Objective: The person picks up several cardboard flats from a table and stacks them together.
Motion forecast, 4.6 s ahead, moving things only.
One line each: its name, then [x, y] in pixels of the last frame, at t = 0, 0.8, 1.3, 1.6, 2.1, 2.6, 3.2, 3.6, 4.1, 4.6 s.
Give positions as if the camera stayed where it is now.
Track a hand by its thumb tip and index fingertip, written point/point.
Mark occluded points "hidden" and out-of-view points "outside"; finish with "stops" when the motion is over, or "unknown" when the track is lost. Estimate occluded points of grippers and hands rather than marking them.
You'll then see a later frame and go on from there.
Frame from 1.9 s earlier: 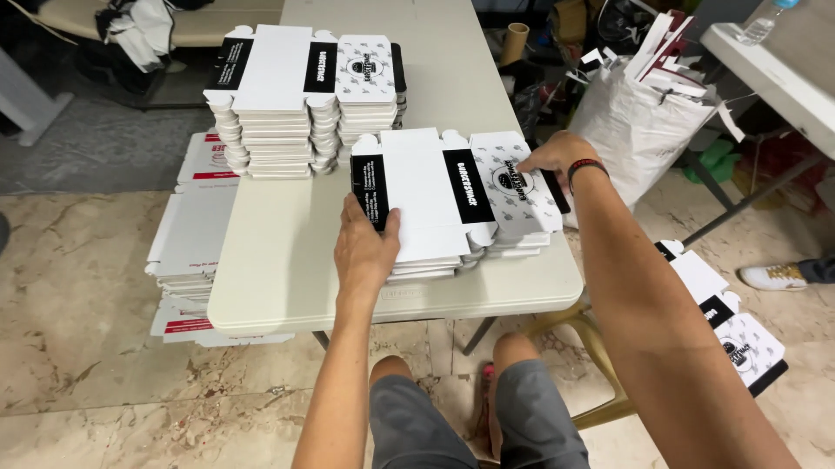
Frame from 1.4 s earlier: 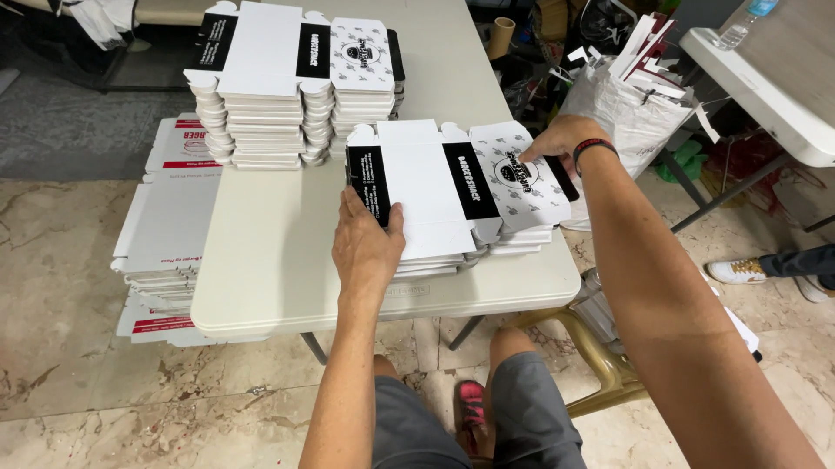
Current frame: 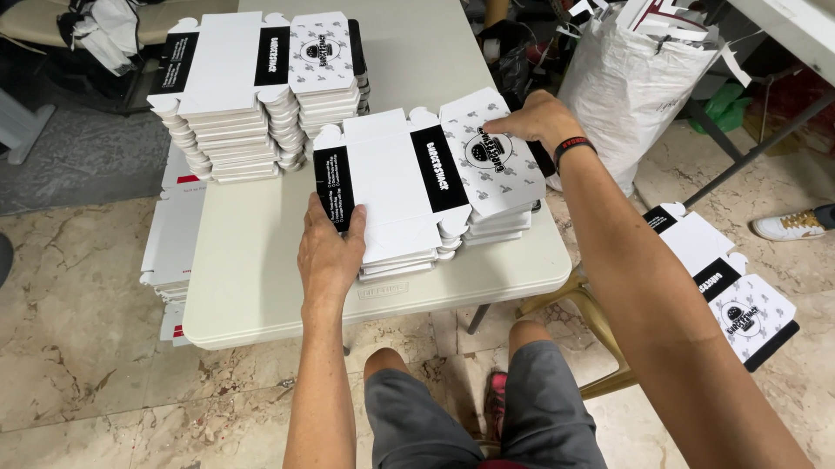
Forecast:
bundle of white and black burger box flats: [428, 176] [425, 170] [427, 179] [395, 273] [420, 230] [501, 234] [440, 361] [441, 437] [424, 294] [425, 276]
left hand: [357, 210]/[311, 199] [356, 210]/[310, 200] [252, 319]/[217, 304] [346, 333]/[338, 315] [381, 263]/[359, 178] [474, 266]/[504, 226] [379, 373]/[435, 352] outside/[440, 433] [389, 327]/[419, 282] [341, 338]/[202, 244]
right hand: [480, 130]/[528, 115] [507, 91]/[529, 99] [546, 177]/[534, 136] [510, 335]/[525, 291] [548, 259]/[673, 194] [557, 249]/[581, 200] [509, 213]/[493, 210] [443, 222]/[425, 192] [710, 286]/[594, 178] [555, 236]/[580, 186]

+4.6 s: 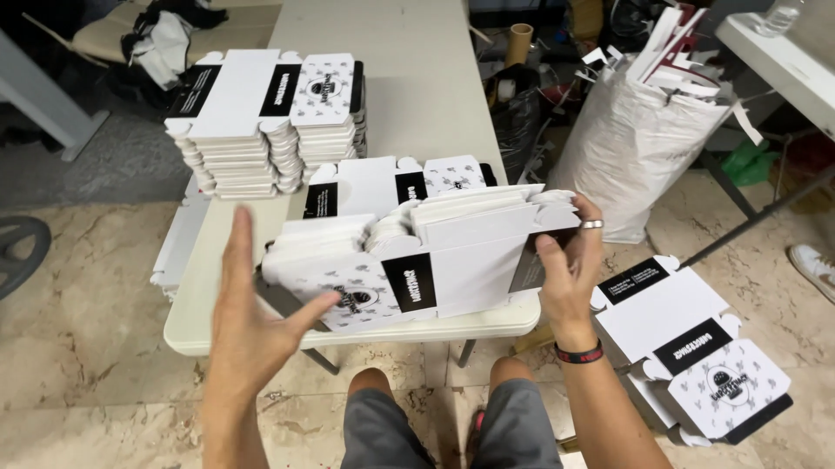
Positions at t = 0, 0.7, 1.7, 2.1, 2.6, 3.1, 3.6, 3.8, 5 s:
bundle of white and black burger box flats: [424, 258] [417, 259] [430, 246] [419, 246] [413, 244] [419, 243] [416, 244] [426, 269] [454, 293]
left hand: [344, 301]/[241, 204] [326, 275]/[298, 255] [350, 268]/[261, 204] [342, 260]/[266, 211] [331, 249]/[273, 210] [335, 256]/[270, 189] [339, 272]/[302, 263] [329, 309]/[307, 286] [360, 350]/[330, 329]
right hand: [545, 236]/[571, 195] [532, 237]/[534, 197] [540, 227]/[613, 159] [561, 218]/[576, 194] [550, 224]/[568, 215] [530, 218]/[553, 168] [520, 224]/[533, 202] [526, 261]/[558, 230] [548, 293]/[584, 276]

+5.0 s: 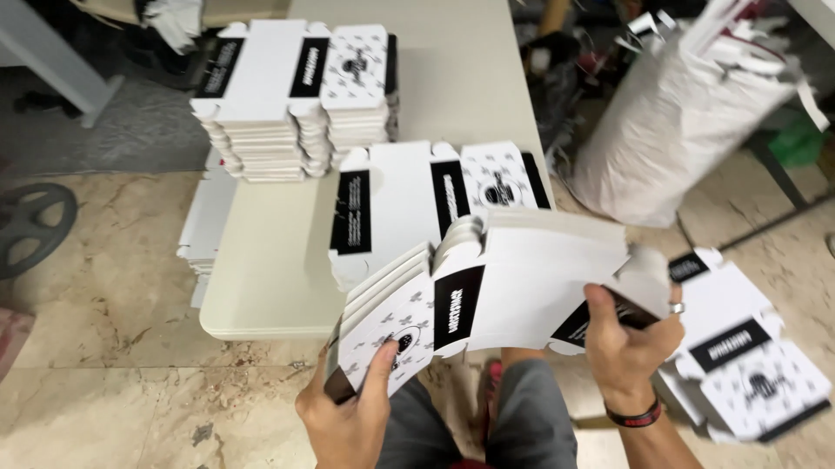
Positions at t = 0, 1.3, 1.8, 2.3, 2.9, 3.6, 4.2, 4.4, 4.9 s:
bundle of white and black burger box flats: [489, 289] [441, 413] [443, 430] [449, 425] [487, 420] [490, 410] [490, 406] [487, 409] [484, 409]
left hand: [390, 351]/[358, 327] [363, 405]/[361, 401] [435, 356]/[434, 372] [402, 341]/[411, 372] [412, 354]/[427, 391] [404, 359]/[418, 396] [405, 358]/[418, 395] stops
right hand: [592, 290]/[632, 271] [456, 339]/[495, 341] [431, 396]/[457, 381] [427, 390]/[460, 382] [561, 448]/[521, 418] [558, 411]/[534, 392] [548, 428]/[535, 385] [549, 407]/[531, 397] [542, 437]/[528, 399]

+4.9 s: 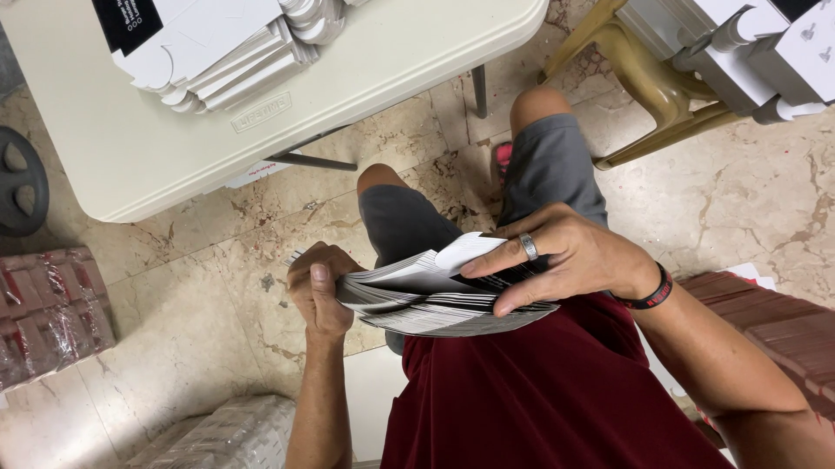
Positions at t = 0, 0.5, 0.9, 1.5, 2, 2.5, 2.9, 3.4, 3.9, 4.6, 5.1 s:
left hand: [314, 266]/[365, 283] [316, 264]/[365, 284] [315, 265]/[365, 284] [315, 264]/[366, 284] [315, 266]/[366, 286] [322, 261]/[360, 280] [322, 261]/[360, 280] [323, 260]/[358, 279] [323, 260]/[357, 279] [327, 259]/[362, 278] [330, 254]/[364, 275]
right hand: [497, 310]/[469, 274] [495, 324]/[463, 280] [496, 314]/[468, 279] [497, 314]/[468, 276] [487, 280]/[459, 283] [488, 320]/[459, 263] [489, 316]/[461, 264] [482, 254]/[450, 253] [478, 309]/[453, 255] [477, 311]/[452, 261] [481, 288]/[446, 267]

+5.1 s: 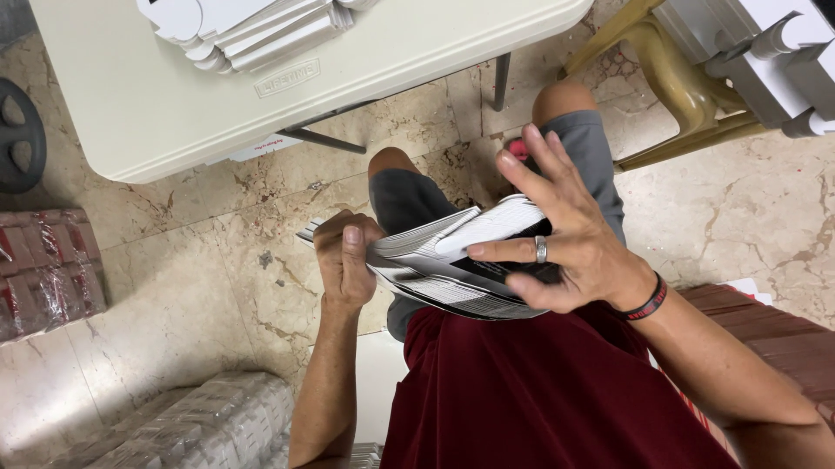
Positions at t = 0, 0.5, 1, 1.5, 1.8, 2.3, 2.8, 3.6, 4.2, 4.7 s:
bundle of white and black burger box flats: [437, 263] [436, 264] [434, 266] [431, 264] [426, 265] [426, 258] [424, 256] [419, 264] stops
left hand: [352, 227]/[381, 253] [351, 230]/[382, 255] [353, 229]/[384, 252] [355, 229]/[385, 250] [351, 221]/[382, 246] [359, 204]/[392, 223] [353, 213]/[385, 235] [356, 219]/[387, 240] stops
right hand: [506, 274]/[470, 250] [492, 296]/[474, 251] [490, 281]/[463, 261] [485, 294]/[469, 252] [481, 272]/[461, 266] [485, 272]/[472, 228] [487, 276]/[471, 235] [495, 276]/[464, 244] [483, 286]/[468, 245] [482, 262]/[461, 260]

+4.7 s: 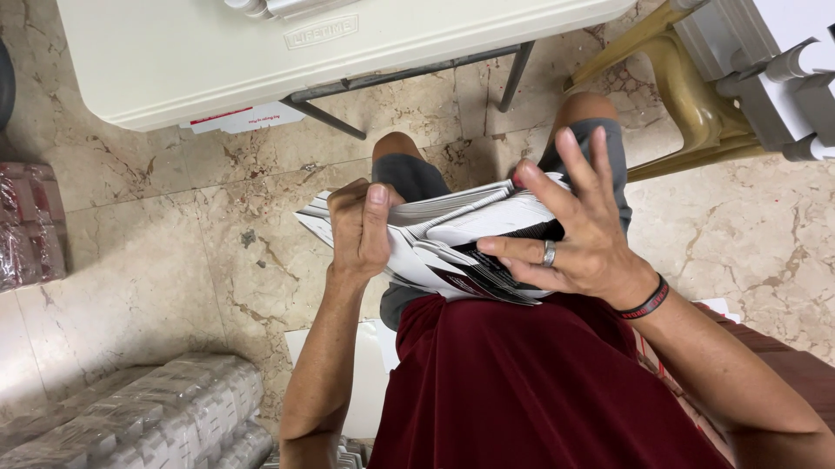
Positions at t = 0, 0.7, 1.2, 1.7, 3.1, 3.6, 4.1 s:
bundle of white and black burger box flats: [433, 242] [435, 240] [441, 234] [455, 252] [462, 168] [448, 169] [572, 181]
left hand: [378, 189]/[402, 220] [378, 190]/[400, 216] [387, 182]/[414, 200] [459, 252]/[474, 205] outside outside [447, 169]/[464, 187]
right hand: [494, 246]/[478, 239] [487, 275]/[482, 237] [487, 260]/[511, 231] [481, 214]/[507, 189] [524, 183]/[559, 154] [524, 188]/[548, 169] [740, 192]/[726, 157]

